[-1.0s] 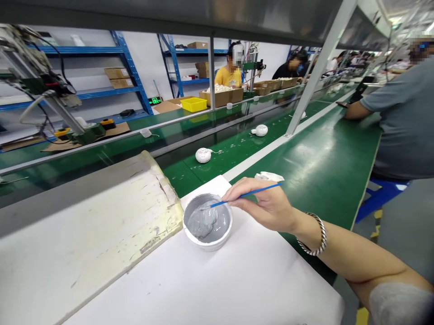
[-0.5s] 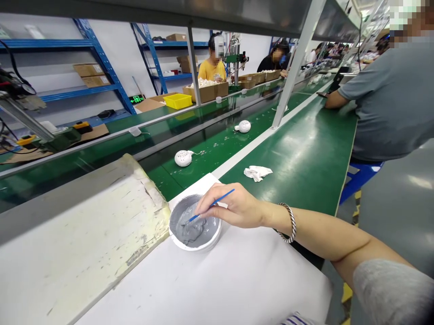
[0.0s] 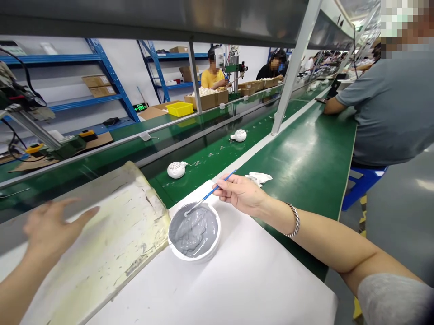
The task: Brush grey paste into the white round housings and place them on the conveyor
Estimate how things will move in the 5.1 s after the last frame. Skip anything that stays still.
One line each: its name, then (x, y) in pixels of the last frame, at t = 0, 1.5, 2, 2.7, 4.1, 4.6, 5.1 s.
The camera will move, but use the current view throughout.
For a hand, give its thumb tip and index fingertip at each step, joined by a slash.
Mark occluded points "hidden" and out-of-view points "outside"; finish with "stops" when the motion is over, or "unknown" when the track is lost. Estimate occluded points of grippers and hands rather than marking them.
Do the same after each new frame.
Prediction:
blue-handled brush: (211, 192) (210, 184) (182, 204) (217, 268) (199, 289) (249, 218) (235, 185)
white round housing: (176, 170) (126, 227) (138, 248) (137, 251) (156, 274) hidden hidden
left hand: (99, 199)/(84, 198) (138, 226)/(126, 204) (119, 217)/(144, 218) (121, 220)/(145, 220) (162, 274)/(161, 236) unknown
right hand: (217, 180)/(218, 184) (214, 175)/(220, 176) (183, 199)/(192, 194) (193, 275)/(201, 308) (187, 297)/(172, 288) (230, 206)/(217, 210) (221, 194)/(221, 192)

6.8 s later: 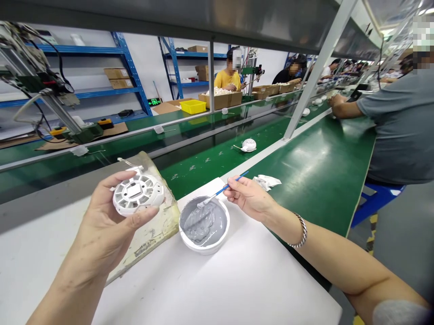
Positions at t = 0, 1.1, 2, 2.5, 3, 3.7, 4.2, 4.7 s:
blue-handled brush: (223, 190) (202, 184) (250, 209) (230, 259) (231, 260) (224, 259) (261, 195) (228, 209)
white round housing: (138, 195) (139, 234) (145, 240) (180, 304) (177, 245) (169, 244) hidden hidden
left hand: (158, 208)/(133, 174) (146, 195)/(165, 195) (154, 199)/(171, 204) (162, 232)/(200, 250) (184, 238)/(185, 210) (184, 240)/(174, 212) unknown
right hand: (227, 178)/(229, 185) (210, 174)/(216, 176) (227, 220)/(233, 225) (195, 279)/(182, 277) (211, 246)/(194, 242) (209, 257)/(184, 247) (239, 195)/(229, 189) (215, 216)/(215, 219)

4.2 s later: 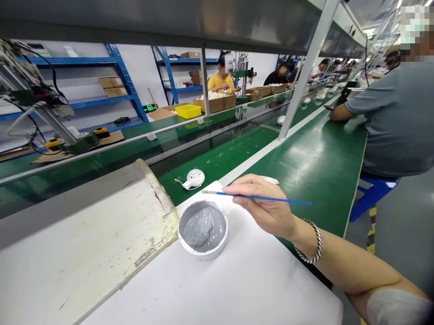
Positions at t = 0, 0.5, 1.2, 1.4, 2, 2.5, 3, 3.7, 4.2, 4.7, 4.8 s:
blue-handled brush: (256, 198) (226, 213) (222, 206) (222, 192) (222, 192) (224, 192) (212, 183) (208, 217) (218, 204) (217, 262) (224, 263)
white round housing: (195, 178) (195, 178) (184, 182) (154, 179) (131, 205) hidden hidden (106, 269) (109, 273) (152, 310) (151, 301)
right hand: (235, 199)/(224, 194) (213, 221)/(213, 224) (212, 212)/(217, 210) (220, 188)/(223, 190) (223, 186)/(226, 187) (224, 186)/(229, 187) (215, 175)/(220, 178) (196, 224)/(196, 232) (208, 210)/(216, 206) (182, 281)/(173, 277) (188, 277)/(176, 280)

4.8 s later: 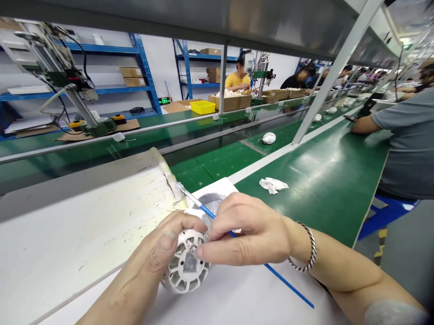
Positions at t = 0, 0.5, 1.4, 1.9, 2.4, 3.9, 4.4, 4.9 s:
blue-handled brush: (244, 245) (254, 254) (244, 252) (242, 252) (240, 253) (231, 202) (234, 192) (242, 185)
white round housing: (185, 262) (192, 263) (185, 245) (185, 243) (186, 243) hidden hidden hidden
left hand: (172, 222)/(201, 230) (186, 228)/(203, 229) (199, 250)/(187, 215) (194, 242)/(183, 218) (189, 239)/(181, 220) unknown
right hand: (211, 251)/(199, 253) (228, 252)/(209, 252) (226, 254)/(200, 243) (219, 255)/(198, 245) (215, 254)/(196, 242) (219, 208)/(222, 212) (233, 183)/(236, 188) (242, 181)/(242, 184)

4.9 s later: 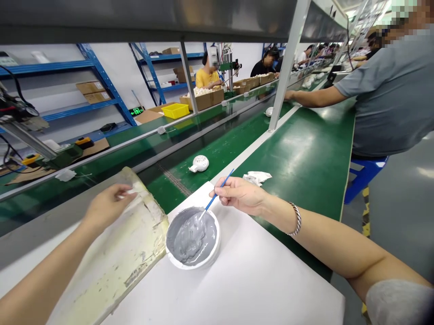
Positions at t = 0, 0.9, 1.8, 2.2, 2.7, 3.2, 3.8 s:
blue-handled brush: (216, 195) (222, 187) (200, 185) (186, 181) (185, 195) (186, 211) (195, 203)
white round housing: (200, 163) hidden outside hidden hidden hidden hidden
right hand: (214, 192)/(217, 193) (222, 178)/(227, 182) (200, 174)/(210, 180) (189, 165)/(199, 172) (187, 177)/(203, 183) (174, 214)/(189, 207) (187, 205)/(201, 200)

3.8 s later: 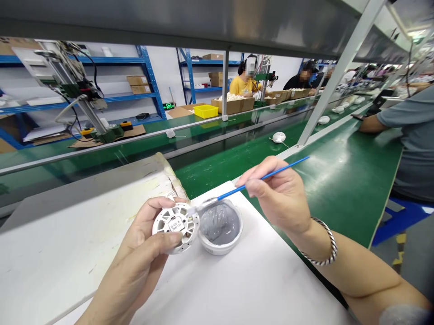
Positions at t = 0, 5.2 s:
blue-handled brush: (250, 184) (258, 178)
right hand: (245, 183)/(253, 183) (262, 174)/(265, 177)

